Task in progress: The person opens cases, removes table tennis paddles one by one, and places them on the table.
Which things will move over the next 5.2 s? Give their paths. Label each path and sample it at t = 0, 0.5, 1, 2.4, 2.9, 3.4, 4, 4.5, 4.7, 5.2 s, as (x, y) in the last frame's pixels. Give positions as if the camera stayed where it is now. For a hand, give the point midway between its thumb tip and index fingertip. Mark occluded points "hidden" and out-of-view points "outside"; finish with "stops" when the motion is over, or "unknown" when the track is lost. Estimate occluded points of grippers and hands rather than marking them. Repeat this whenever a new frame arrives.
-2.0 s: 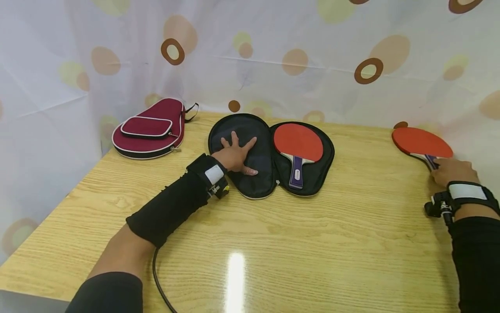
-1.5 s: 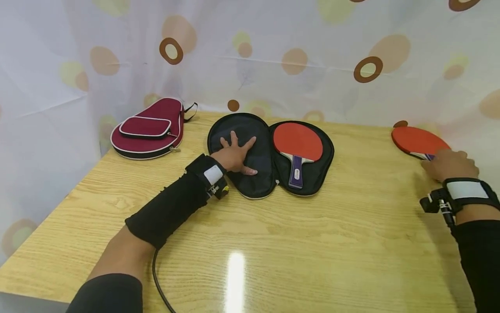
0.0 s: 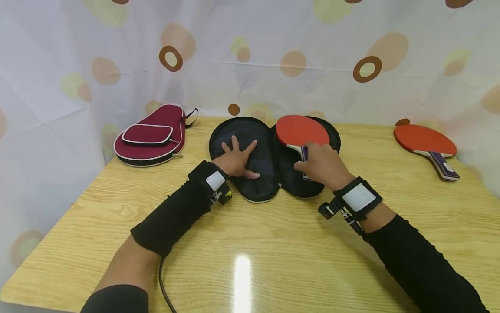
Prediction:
red table tennis paddle: (302, 136) (356, 112) (376, 140) (373, 145) (374, 142) stops
right hand: (307, 163) (355, 141) (376, 160) (378, 167) (379, 162) (380, 162) (381, 162) (384, 161) (381, 159) (324, 158)

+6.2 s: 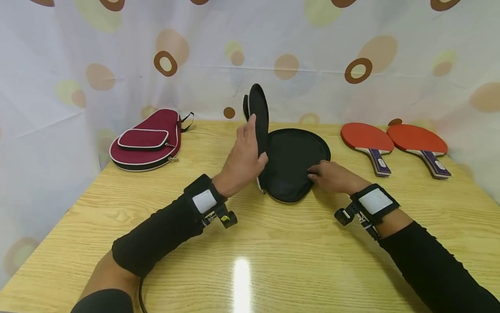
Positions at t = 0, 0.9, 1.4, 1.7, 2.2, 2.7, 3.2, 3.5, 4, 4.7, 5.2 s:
black paddle case: (283, 157) (290, 161) (289, 162) (289, 162) (288, 162) (289, 161) (288, 161) (288, 162) (292, 162) (300, 165) (302, 165)
left hand: (264, 134) (297, 178) (296, 191) (285, 184) (285, 186) (282, 186) (282, 196) (281, 198) (276, 192) (267, 182) (263, 177)
right hand: (311, 173) (303, 185) (316, 185) (316, 174) (301, 182) (298, 182) (300, 186) (302, 184) (302, 185) (296, 192) (288, 192)

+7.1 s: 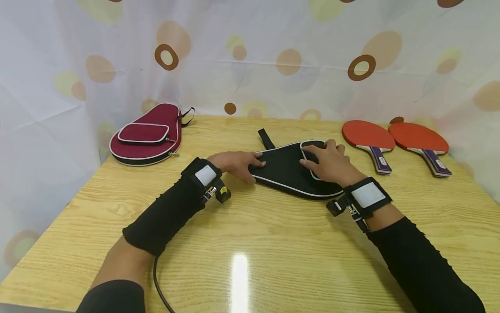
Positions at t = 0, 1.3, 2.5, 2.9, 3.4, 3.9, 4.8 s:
black paddle case: (300, 168) (300, 170) (293, 171) (289, 171) (286, 169) stops
left hand: (266, 173) (270, 168) (264, 165) (268, 164) (289, 177) (280, 175) (287, 182)
right hand: (307, 154) (315, 166) (307, 173) (302, 174) (296, 177) (290, 174) (296, 183)

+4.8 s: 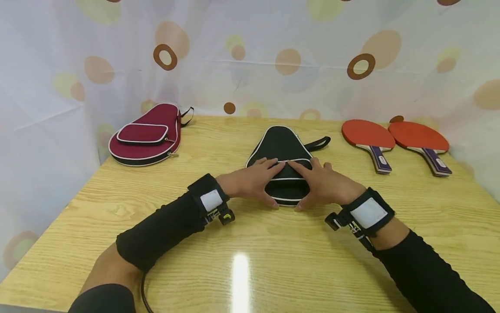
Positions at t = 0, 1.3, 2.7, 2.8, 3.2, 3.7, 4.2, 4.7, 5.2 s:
black paddle case: (283, 168) (280, 146) (273, 145) (271, 145) (261, 145) (247, 143) (232, 142) (219, 141) (213, 141)
left hand: (286, 182) (281, 160) (287, 158) (285, 158) (274, 157) (258, 156) (243, 155) (229, 154) (223, 153)
right hand: (295, 183) (292, 160) (306, 157) stops

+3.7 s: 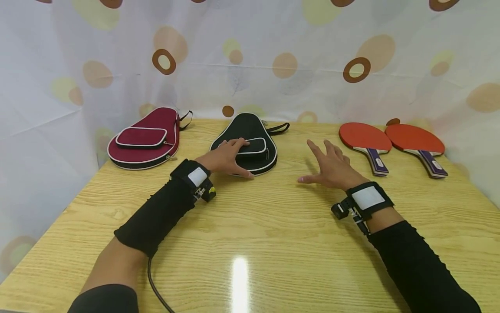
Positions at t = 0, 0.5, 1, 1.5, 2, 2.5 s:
black paddle case: (245, 145) (231, 145) (217, 144) (212, 144) stops
left hand: (256, 159) (241, 158) (227, 157) (221, 156) (221, 156) (191, 136)

